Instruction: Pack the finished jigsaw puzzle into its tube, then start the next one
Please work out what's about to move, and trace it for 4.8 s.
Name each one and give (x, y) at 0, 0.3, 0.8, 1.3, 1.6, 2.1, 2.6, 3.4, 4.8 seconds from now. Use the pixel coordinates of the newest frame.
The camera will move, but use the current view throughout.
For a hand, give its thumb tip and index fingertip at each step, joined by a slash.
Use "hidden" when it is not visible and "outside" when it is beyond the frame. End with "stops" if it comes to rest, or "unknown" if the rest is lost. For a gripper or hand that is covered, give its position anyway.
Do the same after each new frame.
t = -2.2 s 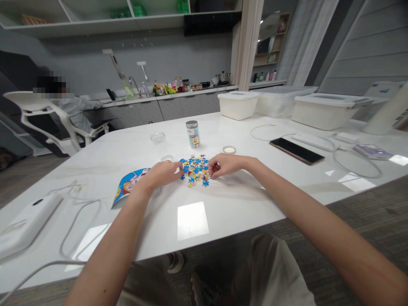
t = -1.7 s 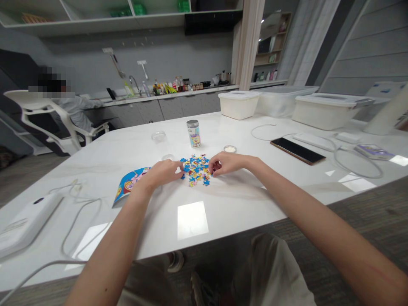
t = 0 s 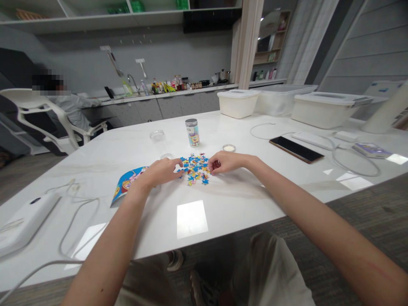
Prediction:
left hand: (182, 172)/(181, 168) (179, 173)/(178, 171) (179, 174)/(179, 172) (185, 178)/(184, 175) (184, 179)/(182, 177) (182, 177)/(184, 178) (195, 167)/(196, 167) (196, 167)/(197, 166) (195, 165)/(197, 163)
right hand: (214, 174)/(213, 175) (214, 174)/(213, 175) (214, 174)/(214, 175) (215, 174)/(214, 175) (214, 174)/(213, 174) (212, 173)/(211, 174) (197, 171)/(198, 171) (198, 173)/(206, 169) (197, 164)/(202, 171)

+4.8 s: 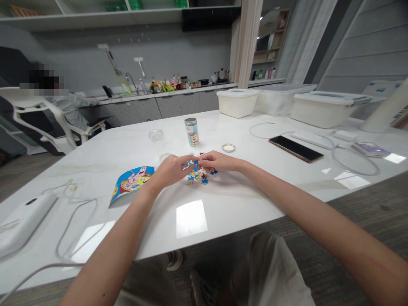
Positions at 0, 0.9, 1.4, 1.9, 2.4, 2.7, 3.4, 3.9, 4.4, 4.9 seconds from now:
left hand: (194, 165)/(196, 162) (194, 164)/(195, 163) (194, 164)/(195, 163) (194, 163)/(194, 162) (196, 166)/(194, 164) (191, 169)/(190, 171) (185, 182)/(177, 180) (187, 173)/(180, 177) (191, 177)/(185, 180) (191, 175)/(186, 177)
right hand: (196, 164)/(201, 171) (198, 170)/(198, 174) (199, 170)/(199, 168) (196, 166)/(202, 171) (196, 166)/(203, 172) (195, 163)/(200, 172) (207, 179)/(205, 174) (208, 173)/(206, 174) (205, 176)/(204, 175) (204, 174)/(206, 172)

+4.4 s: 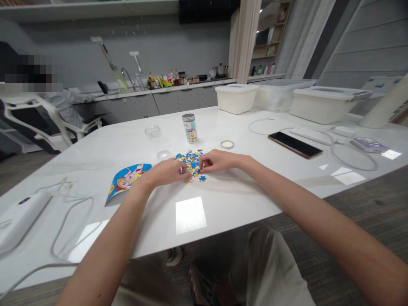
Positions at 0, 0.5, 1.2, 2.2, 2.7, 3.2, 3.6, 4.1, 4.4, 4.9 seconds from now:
left hand: (189, 175)/(183, 177) (189, 173)/(184, 174) (188, 172)/(183, 175) (189, 171)/(188, 169) (190, 171)/(190, 167) (196, 176)/(194, 171) (193, 172)/(193, 173) (193, 167)/(192, 166) (191, 166)/(192, 165) (189, 165)/(191, 164)
right hand: (203, 173)/(202, 172) (203, 171)/(204, 169) (203, 174)/(203, 174) (200, 174)/(200, 173) (202, 172)/(204, 171) (202, 175)/(204, 172) (199, 171)/(203, 169) (203, 166)/(195, 164) (198, 166)/(195, 160) (197, 166)/(194, 159)

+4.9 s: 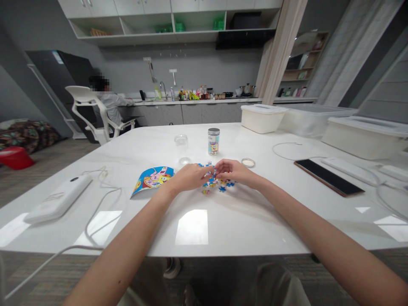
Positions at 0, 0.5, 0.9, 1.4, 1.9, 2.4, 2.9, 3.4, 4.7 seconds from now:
left hand: (209, 176)/(210, 176) (212, 176)/(211, 172) (210, 177)/(208, 176) (206, 178)/(203, 180) (207, 178)/(204, 180) (207, 177)/(205, 177) (215, 183)/(213, 177) (215, 183)/(213, 177) (209, 180)/(211, 178)

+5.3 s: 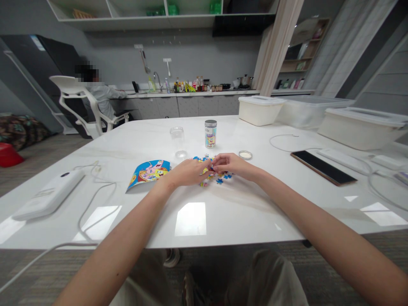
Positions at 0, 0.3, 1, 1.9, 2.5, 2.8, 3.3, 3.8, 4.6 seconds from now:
left hand: (210, 172)/(207, 168) (205, 169)/(203, 171) (200, 172)/(200, 171) (205, 173)/(207, 170) (191, 166)/(192, 163) (197, 168)/(200, 164) (198, 168)/(199, 164) (199, 165)/(197, 165) (203, 167)/(202, 164)
right hand: (212, 171)/(212, 166) (216, 160)/(215, 160) (227, 168)/(225, 167) (227, 170)/(222, 169) (220, 164)/(216, 158) (215, 165)/(213, 158) (216, 165)/(212, 163) (213, 169)/(207, 166) (214, 168)/(209, 163)

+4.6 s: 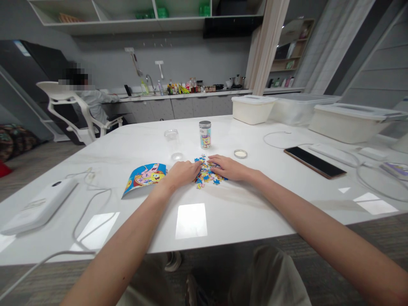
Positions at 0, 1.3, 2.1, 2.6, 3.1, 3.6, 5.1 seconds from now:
right hand: (211, 169)/(205, 164) (209, 172)/(204, 167) (208, 177)/(200, 171) (209, 176)/(202, 172) (211, 172)/(205, 170) (212, 171)/(208, 169) (211, 172)/(205, 173)

